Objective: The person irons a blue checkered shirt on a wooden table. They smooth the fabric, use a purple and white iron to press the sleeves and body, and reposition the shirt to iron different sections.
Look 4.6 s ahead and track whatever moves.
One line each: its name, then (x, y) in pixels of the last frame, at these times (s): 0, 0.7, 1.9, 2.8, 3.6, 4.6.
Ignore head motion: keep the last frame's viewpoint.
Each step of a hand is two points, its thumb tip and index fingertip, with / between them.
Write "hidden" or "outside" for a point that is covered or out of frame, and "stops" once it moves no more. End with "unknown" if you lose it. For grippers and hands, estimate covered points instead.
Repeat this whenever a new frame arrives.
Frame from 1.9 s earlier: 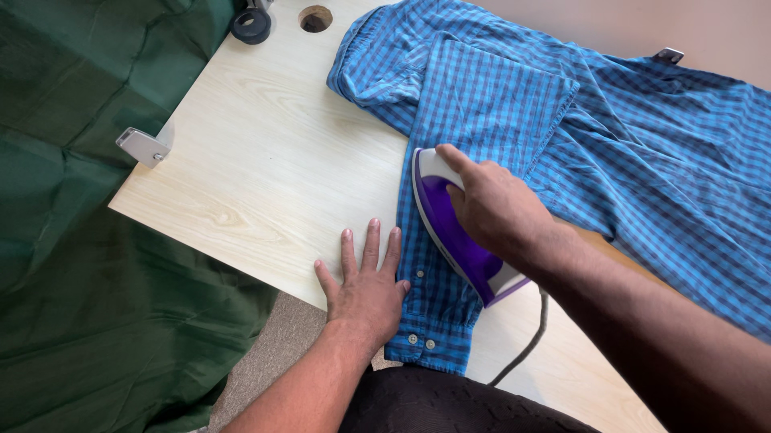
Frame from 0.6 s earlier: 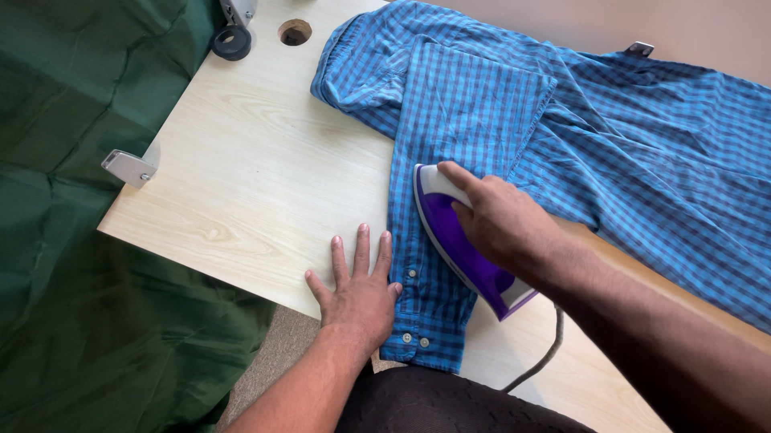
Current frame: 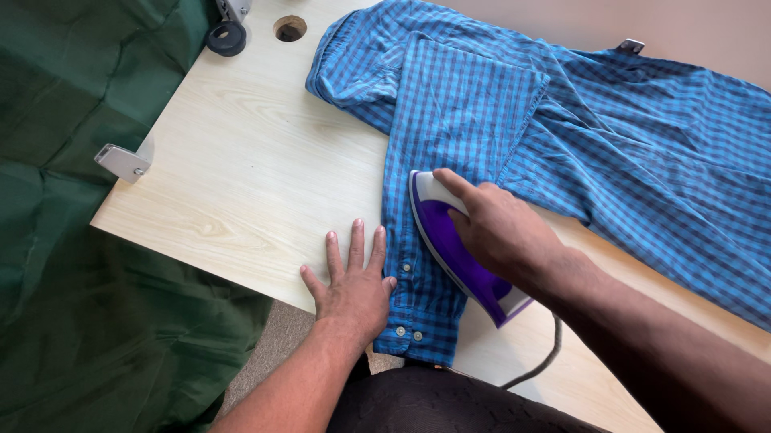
purple and white iron: (465, 247) (465, 291) (459, 297) (451, 377) (458, 384) (457, 393)
left hand: (391, 282)/(381, 231) (390, 296)/(376, 247) (385, 317)/(361, 269) (385, 324)/(362, 274) stops
right hand: (453, 211)/(443, 175) (453, 261)/(445, 222) (440, 260)/(437, 219) (453, 336)/(464, 283) (453, 338)/(467, 291) (454, 348)/(466, 295)

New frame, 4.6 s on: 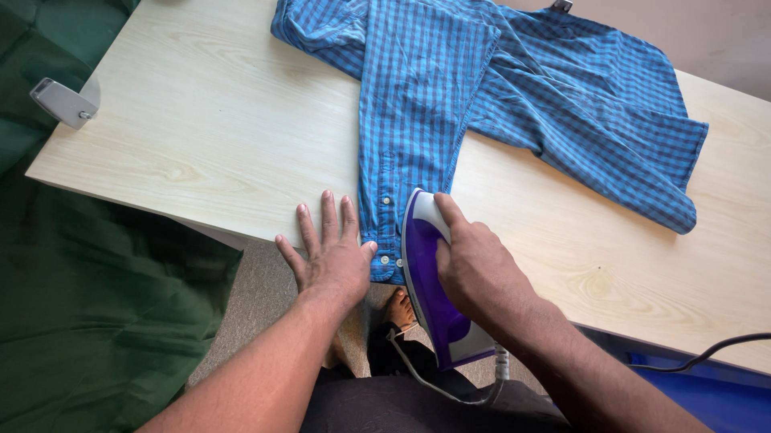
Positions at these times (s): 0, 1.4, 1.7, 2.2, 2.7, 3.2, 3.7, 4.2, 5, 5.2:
purple and white iron: (443, 279) (449, 225) (421, 246) (416, 229) (414, 263) (416, 257) (419, 278) (416, 257) stops
left hand: (370, 244)/(345, 198) (376, 247)/(342, 196) (378, 247)/(342, 196) (374, 255)/(344, 200) (369, 259)/(342, 206) (368, 259)/(341, 207) (370, 258)/(340, 205) (363, 260)/(341, 206) (358, 255)/(339, 205) (357, 255)/(338, 206)
right hand: (441, 237)/(447, 196) (441, 187)/(446, 133) (405, 205)/(410, 162) (407, 187)/(405, 150) (410, 225)/(392, 184) (404, 220)/(391, 184) (410, 255)/(391, 210) (396, 227)/(389, 191) (389, 222)/(383, 185) (395, 223)/(388, 181)

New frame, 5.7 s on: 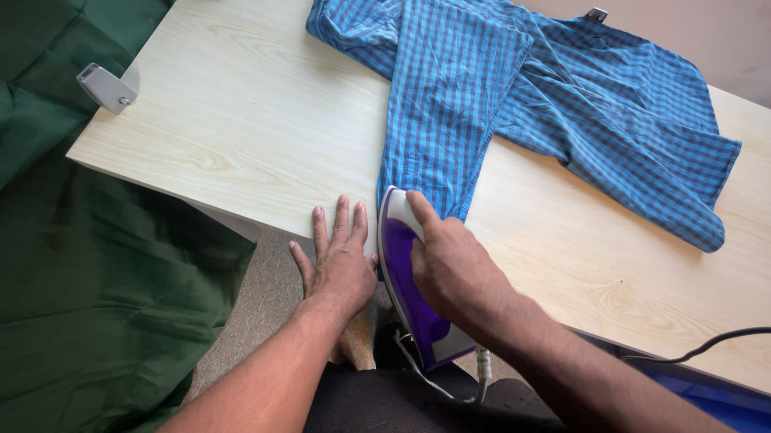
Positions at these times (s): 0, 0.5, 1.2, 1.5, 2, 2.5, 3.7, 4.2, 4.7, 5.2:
purple and white iron: (422, 279) (433, 278) (442, 259) (447, 253) (447, 248) (449, 206) (454, 198) (456, 175) (438, 141) (421, 156)
left hand: (374, 258)/(359, 208) (373, 261)/(358, 208) (373, 264)/(358, 206) (364, 266)/(359, 204) (342, 273)/(377, 202) (348, 265)/(380, 205) (335, 259)/(378, 188) (333, 258)/(375, 191) (319, 246)/(366, 187) (315, 255)/(356, 179)
right hand: (419, 238)/(418, 195) (428, 239)/(427, 196) (439, 221)/(438, 179) (440, 213)/(444, 174) (440, 208)/(444, 171) (452, 166)/(451, 125) (461, 158)/(453, 120) (460, 131)/(460, 98) (444, 94)/(448, 72) (428, 117)/(439, 84)

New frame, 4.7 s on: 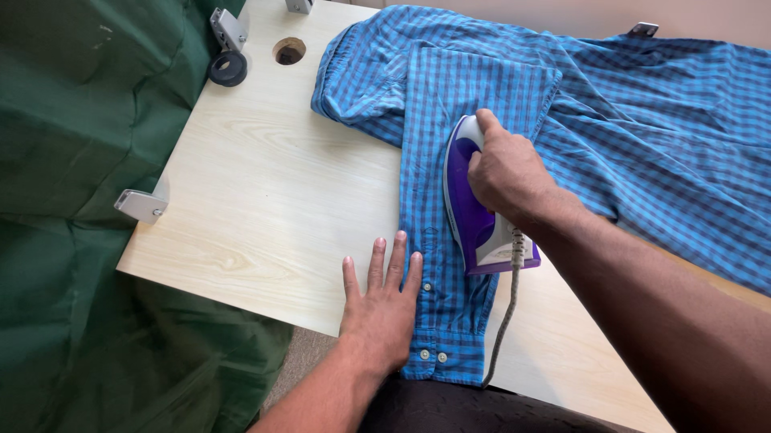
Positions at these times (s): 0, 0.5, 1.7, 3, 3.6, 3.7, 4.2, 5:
purple and white iron: (484, 197) (468, 217) (462, 163) (456, 158) (450, 163) (452, 156) (453, 171) (562, 242)
left hand: (378, 323)/(416, 253) (376, 333)/(405, 246) (379, 321)/(410, 242) (402, 275)/(402, 183) (400, 285)/(399, 180) (401, 286)/(401, 180) (401, 284)/(400, 181) (412, 298)/(394, 233)
right hand: (483, 151)/(484, 123) (469, 179)/(475, 138) (460, 118)/(467, 80) (458, 115)/(469, 82) (451, 122)/(459, 86) (451, 111)/(461, 77) (451, 134)/(460, 93) (555, 224)/(575, 217)

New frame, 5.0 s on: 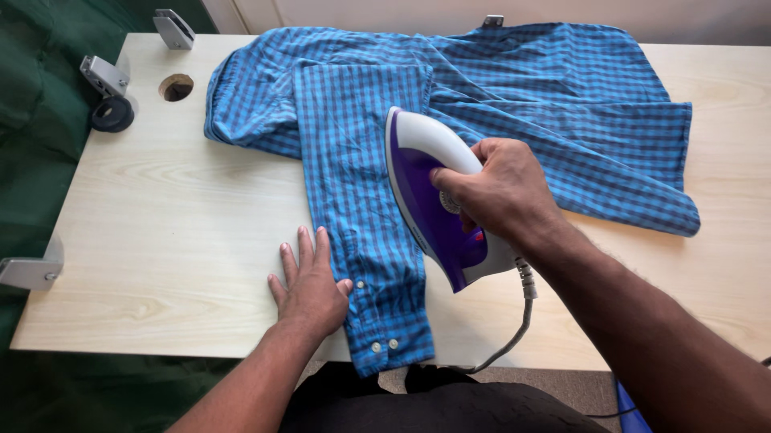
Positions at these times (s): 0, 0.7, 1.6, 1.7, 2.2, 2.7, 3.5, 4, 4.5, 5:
purple and white iron: (448, 196) (584, 208) (708, 283) (727, 288) outside outside outside outside outside outside
left hand: (347, 285)/(318, 230) (458, 295)/(418, 255) (639, 338)/(583, 295) (667, 344)/(608, 299) (770, 366)/(701, 320) unknown
right hand: (437, 181)/(455, 174) (662, 251)/(658, 245) outside outside outside outside outside outside outside outside

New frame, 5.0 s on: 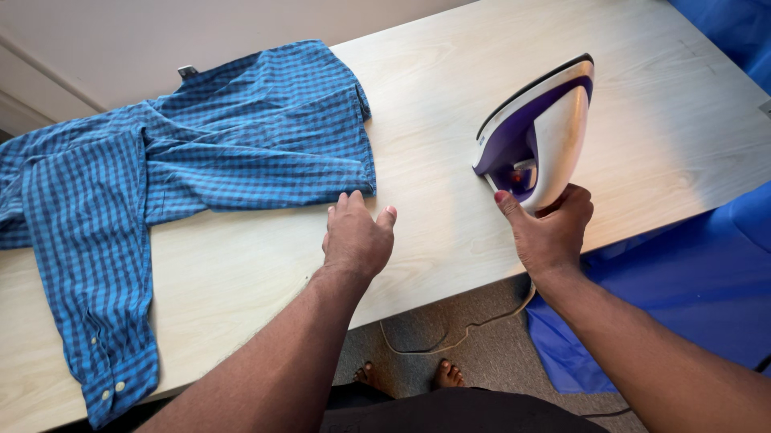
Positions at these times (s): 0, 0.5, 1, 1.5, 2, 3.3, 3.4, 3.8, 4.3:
blue checkered shirt: (159, 172) (159, 172) (159, 172) (159, 172) (159, 172) (138, 169) (136, 168) (128, 191) (141, 221)
left hand: (390, 210)/(353, 194) (316, 244)/(284, 227) (120, 280)/(90, 265) (2, 307)/outside (29, 290)/(3, 289) (33, 341)/(3, 349) (37, 356)/(6, 360) outside/(64, 426) outside
right hand: (496, 195)/(532, 198) (459, 220)/(501, 218) (227, 215)/(264, 207) (82, 230)/(126, 215) (55, 233)/(100, 224) (80, 402)/(99, 393) (82, 416)/(103, 405) (96, 346)/(139, 347) (104, 327)/(120, 341)

